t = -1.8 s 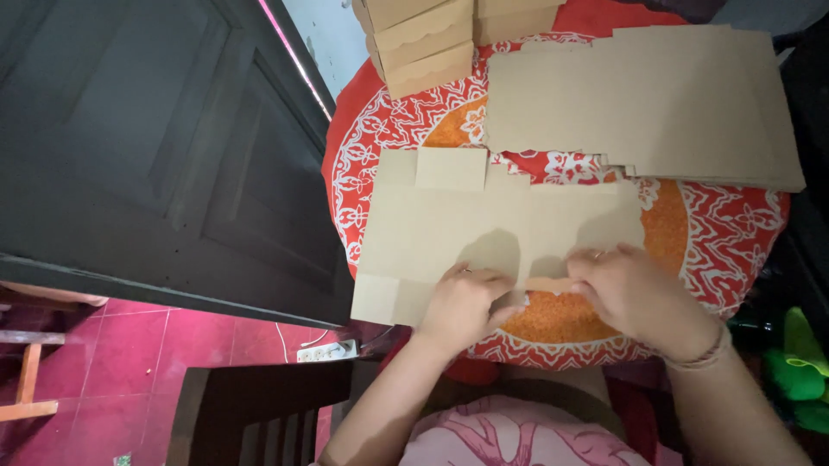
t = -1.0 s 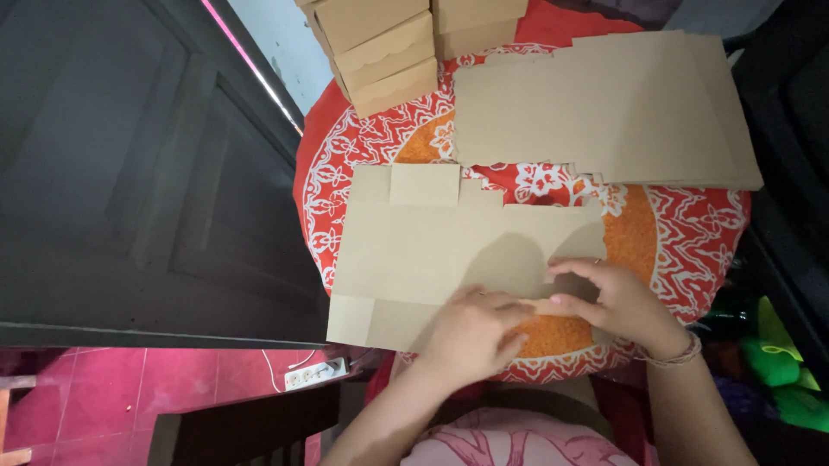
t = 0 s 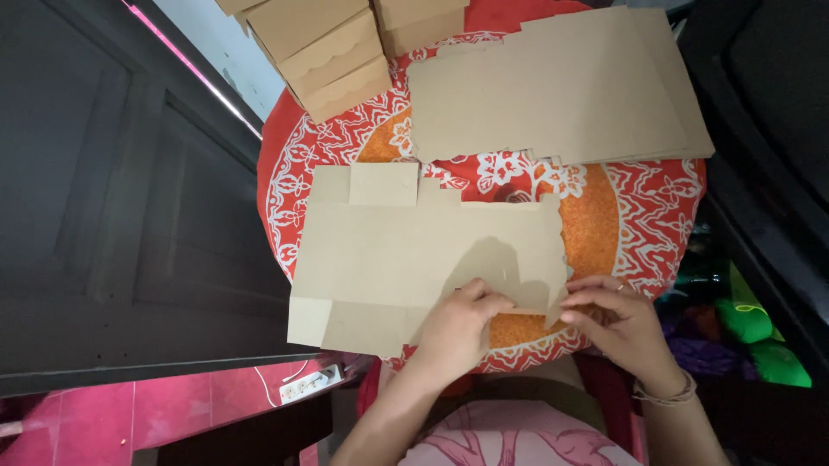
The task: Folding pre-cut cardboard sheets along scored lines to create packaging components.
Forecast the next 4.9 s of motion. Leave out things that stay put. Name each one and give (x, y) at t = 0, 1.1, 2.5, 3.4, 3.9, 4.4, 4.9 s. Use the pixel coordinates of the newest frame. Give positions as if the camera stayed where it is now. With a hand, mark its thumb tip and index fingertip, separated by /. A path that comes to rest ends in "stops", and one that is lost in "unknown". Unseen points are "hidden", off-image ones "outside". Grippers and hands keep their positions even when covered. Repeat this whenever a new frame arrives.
left hand: (478, 318)/(512, 307) (535, 334)/(554, 302) (554, 357)/(565, 309) (558, 351)/(566, 302) (535, 347)/(544, 335) (508, 331)/(525, 304) (512, 332)/(526, 308)
right hand: (563, 316)/(564, 305) (558, 298)/(568, 279) (566, 222)/(549, 214) (550, 211)/(551, 207) (549, 187)/(554, 181) (538, 199)/(530, 185) (560, 183)/(540, 183)

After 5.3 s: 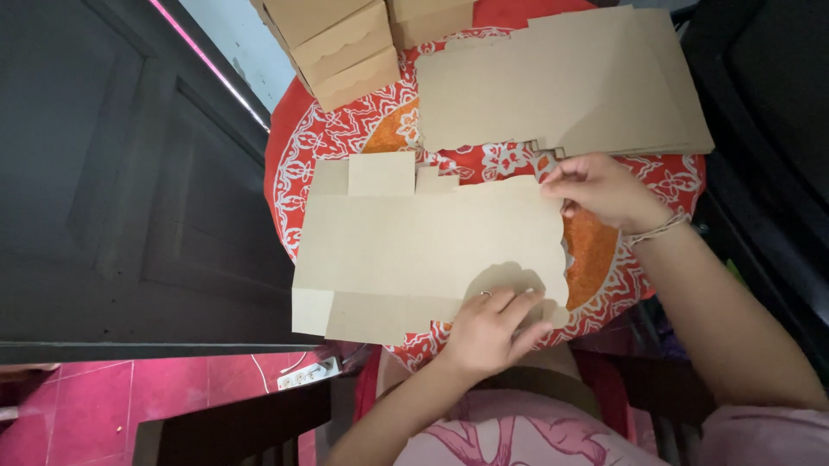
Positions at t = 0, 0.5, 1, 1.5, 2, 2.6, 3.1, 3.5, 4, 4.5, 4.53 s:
pre-cut cardboard box sheet: (427, 246) (424, 247) (422, 248) (419, 245) (413, 242) (431, 232) (421, 232) (420, 235) (421, 242) (443, 263) (445, 265)
left hand: (545, 324)/(539, 294) (554, 312)/(548, 264) (545, 298)/(544, 303) (538, 320)/(549, 280) (538, 308)/(542, 290) (541, 324)/(540, 270) (425, 283)/(411, 232) (362, 248)/(333, 212) (353, 264)/(297, 239) (347, 306)/(333, 275) (348, 306)/(335, 277)
right hand: (543, 191)/(541, 189) (539, 192)/(538, 192) (536, 197)/(545, 211) (535, 198)/(540, 206) (531, 198)/(538, 181) (549, 176)/(547, 164) (529, 193)/(530, 169) (493, 244)/(490, 184) (517, 293)/(540, 238) (600, 333)/(625, 301) (603, 329)/(625, 299)

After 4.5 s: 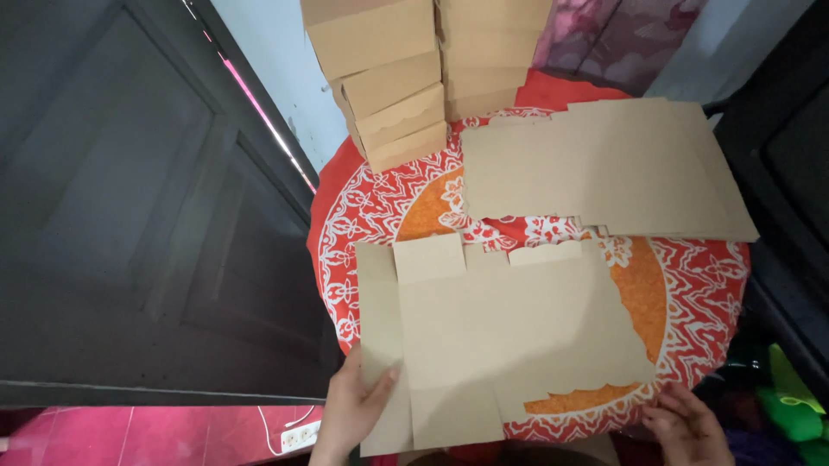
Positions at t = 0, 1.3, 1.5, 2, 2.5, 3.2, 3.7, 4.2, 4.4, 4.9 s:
pre-cut cardboard box sheet: (492, 333) (560, 271) (553, 273) (502, 287) (499, 290) (502, 287) (504, 288) (509, 289) (511, 288) (524, 285)
left hand: (392, 369)/(379, 336) (463, 326)/(451, 282) (481, 332)/(465, 285) (482, 333)/(464, 285) (481, 328)/(468, 284) (520, 337)/(524, 313) (530, 341)/(527, 329) (501, 238)/(490, 208) (501, 228)/(495, 204) (556, 213)/(533, 185)
right hand: (651, 412)/(674, 381) (706, 259)/(715, 245) (688, 280)/(692, 251) (549, 349)/(539, 291) (536, 358)/(527, 299) (554, 350)/(535, 298) (561, 345)/(540, 306) (564, 334)/(548, 301) (566, 327)/(556, 292) (620, 320)/(621, 286)

